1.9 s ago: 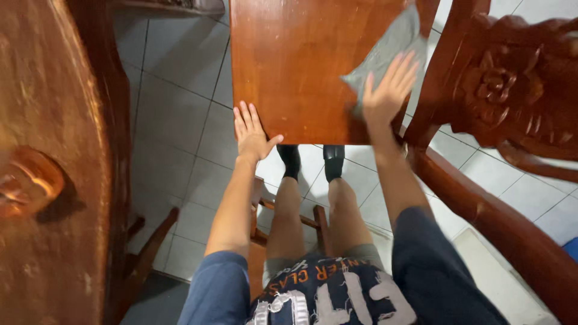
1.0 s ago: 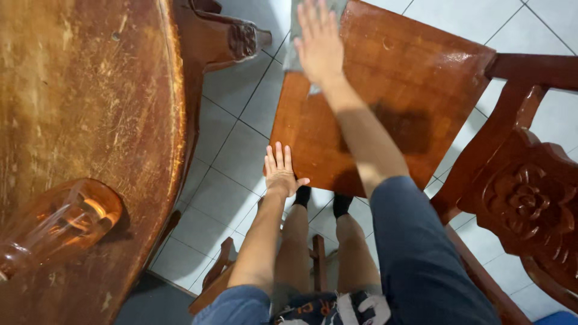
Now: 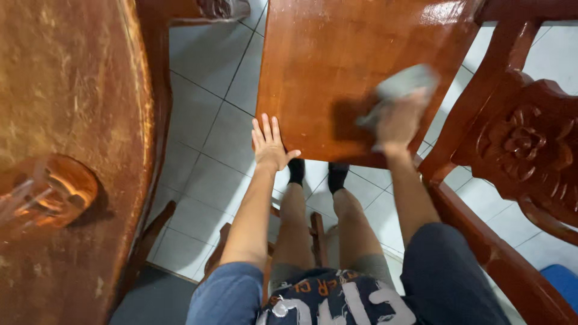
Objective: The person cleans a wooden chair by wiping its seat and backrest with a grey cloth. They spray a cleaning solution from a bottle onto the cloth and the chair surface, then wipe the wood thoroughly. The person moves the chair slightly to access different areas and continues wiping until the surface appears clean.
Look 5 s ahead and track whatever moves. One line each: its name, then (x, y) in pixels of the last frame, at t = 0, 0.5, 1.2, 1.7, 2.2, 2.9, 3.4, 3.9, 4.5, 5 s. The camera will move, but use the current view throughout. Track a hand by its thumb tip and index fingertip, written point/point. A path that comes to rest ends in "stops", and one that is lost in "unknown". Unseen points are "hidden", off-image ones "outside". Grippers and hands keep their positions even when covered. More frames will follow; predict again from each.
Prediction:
grey cloth: (397, 95) (279, 130) (326, 46) (403, 27) (416, 33) (318, 137) (339, 203) outside outside outside
left hand: (300, 154)/(271, 117) (264, 132)/(247, 111) (299, 152)/(269, 113) (301, 153)/(271, 115) (301, 154)/(273, 114) (303, 155)/(281, 122) (302, 210)/(303, 181) outside/(345, 310) (347, 250)/(380, 196) (354, 228)/(415, 212)
right hand: (379, 104)/(399, 86) (283, 158)/(275, 146) (312, 62)/(321, 37) (373, 19)/outside (407, 35)/(431, 2) (328, 143)/(323, 132) (406, 210)/(377, 189) outside unknown

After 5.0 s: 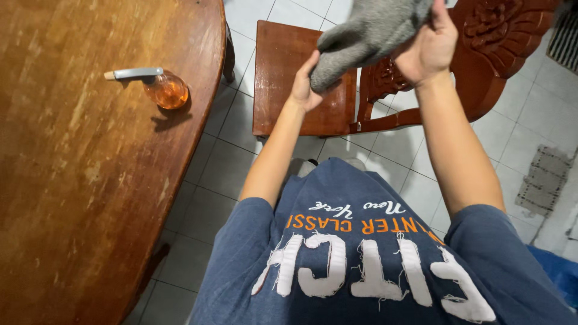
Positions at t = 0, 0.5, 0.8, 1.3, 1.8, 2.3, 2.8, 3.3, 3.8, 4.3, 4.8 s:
grey cloth: (370, 34) (370, 35) (371, 36) (310, 42) (390, 34) (454, 30) (440, 43) (411, 52) (422, 45) (393, 56) (388, 64)
left hand: (315, 53)/(336, 54) (295, 50)/(315, 46) (312, 33)/(326, 36) (316, 41)/(319, 54) (407, 52)/(397, 63) (469, 66)/(465, 34) (452, 68)/(442, 47) (420, 65)/(416, 64) (435, 61)/(428, 86) (406, 62)/(411, 74) (404, 70)/(404, 83)
right hand: outside (447, 0)/outside outside (329, 75)/(325, 54) (425, 62)/(428, 47) (519, 19)/(524, 3) (513, 25)/(512, 15) (504, 25)/(504, 16) (498, 23)/(503, 8) (416, 85)/(420, 65) (387, 126)/(388, 124)

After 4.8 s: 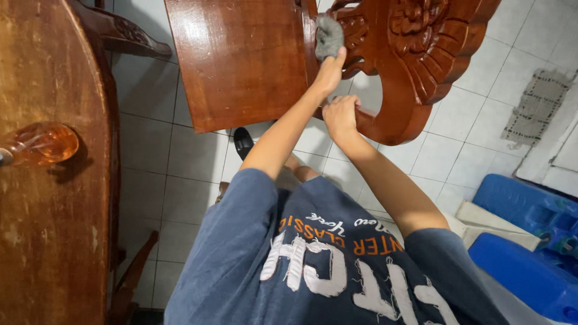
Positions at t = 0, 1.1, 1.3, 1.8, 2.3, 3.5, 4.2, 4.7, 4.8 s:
grey cloth: (329, 38) (309, 46) (309, 58) (312, 50) (314, 16) outside (325, 15) (346, 45) (350, 29)
left hand: (346, 48)/(352, 58) (323, 38)/(328, 61) (327, 43)/(317, 48) (324, 45)/(329, 68) (319, 12)/(318, 21) outside (331, 14)/(329, 33) (353, 75)/(356, 65) (367, 47)/(363, 57)

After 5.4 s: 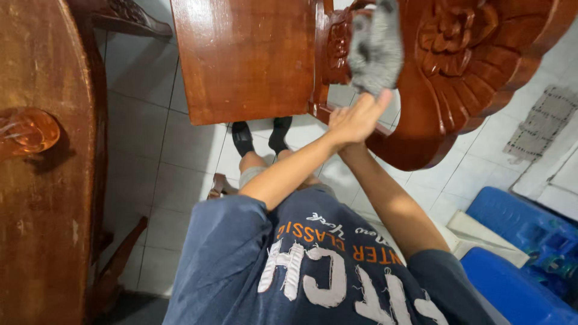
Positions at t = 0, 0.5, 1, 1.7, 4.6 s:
grey cloth: (376, 50) (326, 67) (328, 90) (364, 84) hidden
left hand: (383, 91)/(370, 95) (333, 65)/(340, 71) (314, 78)/(331, 76) (357, 68)/(382, 79) (461, 112)/(459, 51)
right hand: (340, 123)/(340, 112) (341, 127)/(340, 108) (339, 127)/(338, 110) (331, 110)/(332, 87) unknown

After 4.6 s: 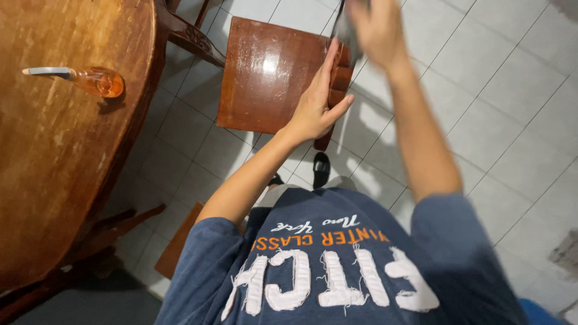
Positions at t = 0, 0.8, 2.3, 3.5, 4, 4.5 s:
grey cloth: hidden (328, 95) outside outside (212, 250) (178, 202)
carved wooden chair: (179, 244) (179, 244) (179, 244) outside (178, 284) (172, 245)
left hand: (349, 100)/(332, 48) (267, 126)/(255, 104) outside outside outside (197, 295)/(191, 303)

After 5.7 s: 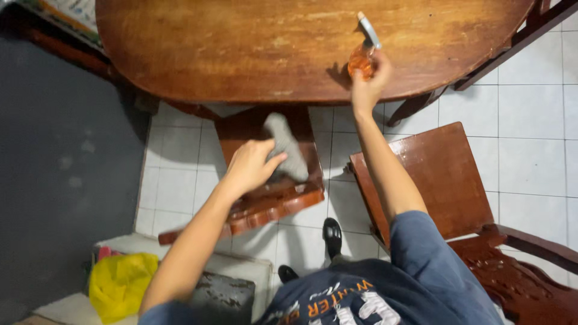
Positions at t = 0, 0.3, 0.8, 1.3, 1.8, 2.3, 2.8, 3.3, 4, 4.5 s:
grey cloth: (285, 147) (276, 154) (264, 181) (185, 190) (160, 162) (146, 150) (152, 149) (159, 121) (160, 117) (151, 107)
orange spray bottle: (363, 58) (358, 64) (275, 120) (167, 177) (89, 184) (111, 175) (151, 190) (164, 169) (172, 156) (179, 153)
left hand: (285, 157)/(271, 157) (276, 161)/(263, 162) (253, 180)/(245, 175) (185, 179)/(192, 176) (160, 153)/(170, 156) (142, 148)/(153, 152) (151, 143)/(159, 148) (158, 117)/(167, 123) (159, 113)/(167, 119) (149, 104)/(155, 109)
right hand: (352, 68)/(366, 56) (354, 55)/(367, 47) (278, 123)/(276, 104) (172, 168)/(157, 132) (82, 167)/(82, 140) (113, 163)/(132, 161) (154, 184)/(163, 199) (172, 173)/(173, 183) (188, 154)/(190, 164) (196, 148)/(202, 155)

